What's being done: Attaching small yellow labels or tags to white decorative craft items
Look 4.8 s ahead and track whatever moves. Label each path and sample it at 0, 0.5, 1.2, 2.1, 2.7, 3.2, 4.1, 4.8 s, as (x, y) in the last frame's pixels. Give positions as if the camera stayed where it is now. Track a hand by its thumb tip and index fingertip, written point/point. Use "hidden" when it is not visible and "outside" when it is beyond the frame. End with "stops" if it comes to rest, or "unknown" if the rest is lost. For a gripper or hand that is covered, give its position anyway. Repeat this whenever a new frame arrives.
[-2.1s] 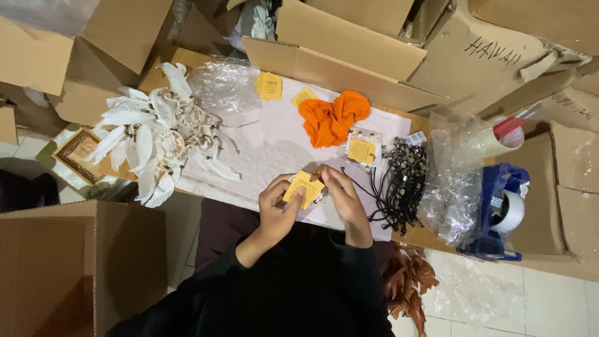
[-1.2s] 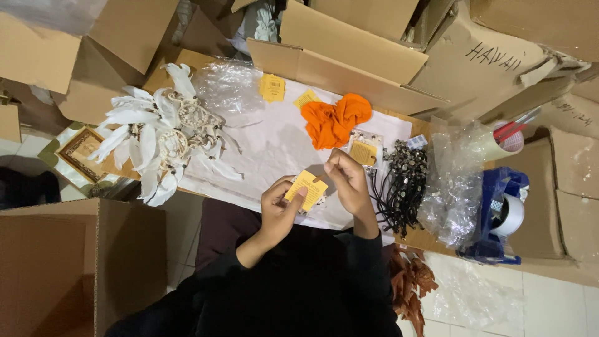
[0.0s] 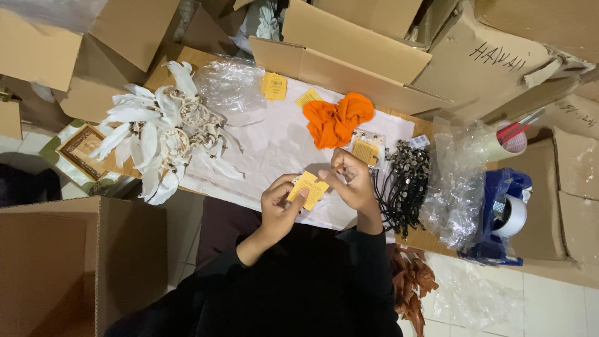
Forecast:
yellow paper tag: (308, 191) (310, 188) (312, 190) (309, 182) (306, 188) (293, 180) (272, 172) (274, 181)
white feathered dreamcatcher: (314, 198) (316, 196) (318, 198) (314, 194) (314, 195) (297, 196) (290, 178) (291, 191)
left hand: (305, 190)/(298, 204) (304, 188)/(298, 202) (307, 189)/(301, 203) (308, 189)/(304, 173) (313, 192)/(312, 181) (299, 182)/(298, 176) (274, 168)/(273, 160) (277, 178)/(278, 169)
right hand: (321, 174)/(340, 178) (327, 156)/(338, 169) (333, 159)/(341, 173) (333, 156)/(331, 157) (317, 166)/(311, 161) (320, 162)/(320, 158) (302, 175)/(292, 169) (301, 191)/(296, 187)

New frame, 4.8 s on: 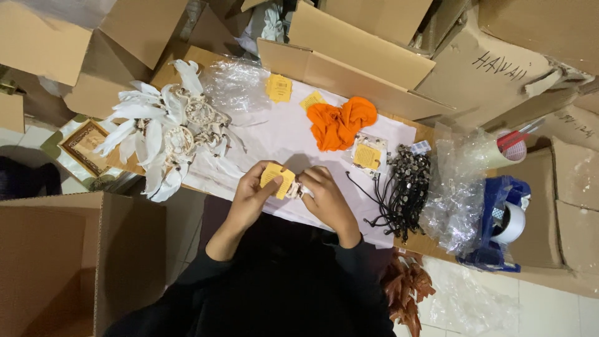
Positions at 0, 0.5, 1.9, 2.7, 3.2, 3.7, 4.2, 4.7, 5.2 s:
yellow paper tag: (277, 180) (290, 193) (284, 196) (294, 219) (291, 223) (290, 222) (293, 216) (296, 211) (290, 205)
white feathered dreamcatcher: (294, 190) (300, 197) (304, 192) (310, 206) (308, 211) (306, 210) (304, 225) (305, 198) (300, 202)
left hand: (280, 177)/(281, 168) (293, 193)/(290, 194) (287, 198)/(288, 187) (290, 209)/(298, 209) (290, 216)/(296, 215) (293, 215)/(296, 215) (294, 232)/(290, 226) (294, 212)/(285, 186) (291, 211)/(289, 189)
right hand: (304, 191)/(299, 186) (307, 191)/(292, 175) (303, 193)/(300, 179) (312, 213)/(310, 186) (309, 222)/(308, 196) (319, 216)/(336, 202) (312, 256)/(313, 196) (320, 210)/(325, 187) (312, 207)/(312, 202)

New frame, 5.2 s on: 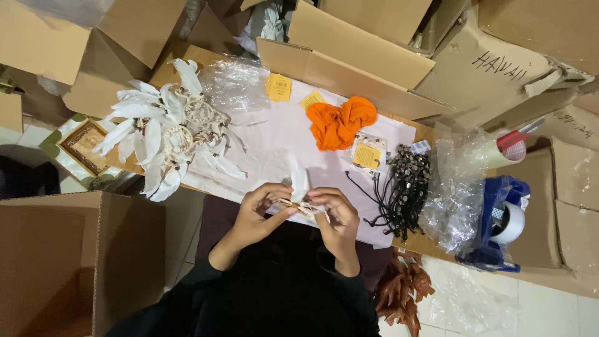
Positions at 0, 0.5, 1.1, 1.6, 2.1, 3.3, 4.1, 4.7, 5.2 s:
yellow paper tag: (291, 205) (295, 204) (292, 207) (292, 195) (273, 177) (290, 194) (292, 205) (278, 200) hidden
white feathered dreamcatcher: (301, 201) (299, 198) (301, 205) (305, 188) (290, 179) (300, 185) (309, 195) (289, 196) (288, 207)
left hand: (292, 211)/(290, 189) (293, 205)/(285, 194) (294, 212)/(297, 194) (295, 195)/(295, 187) (273, 169)/(274, 164) (293, 191)/(291, 185) (296, 201)/(296, 196) (280, 194)/(281, 193) (281, 209)/(279, 210)
right hand: (313, 207)/(313, 201) (300, 209)/(308, 198) (298, 210)/(305, 201) (300, 195)/(312, 185) (301, 196)/(313, 181) (298, 195)/(294, 189) (304, 193)/(331, 164) (306, 192)/(303, 193) (310, 194)/(305, 192)

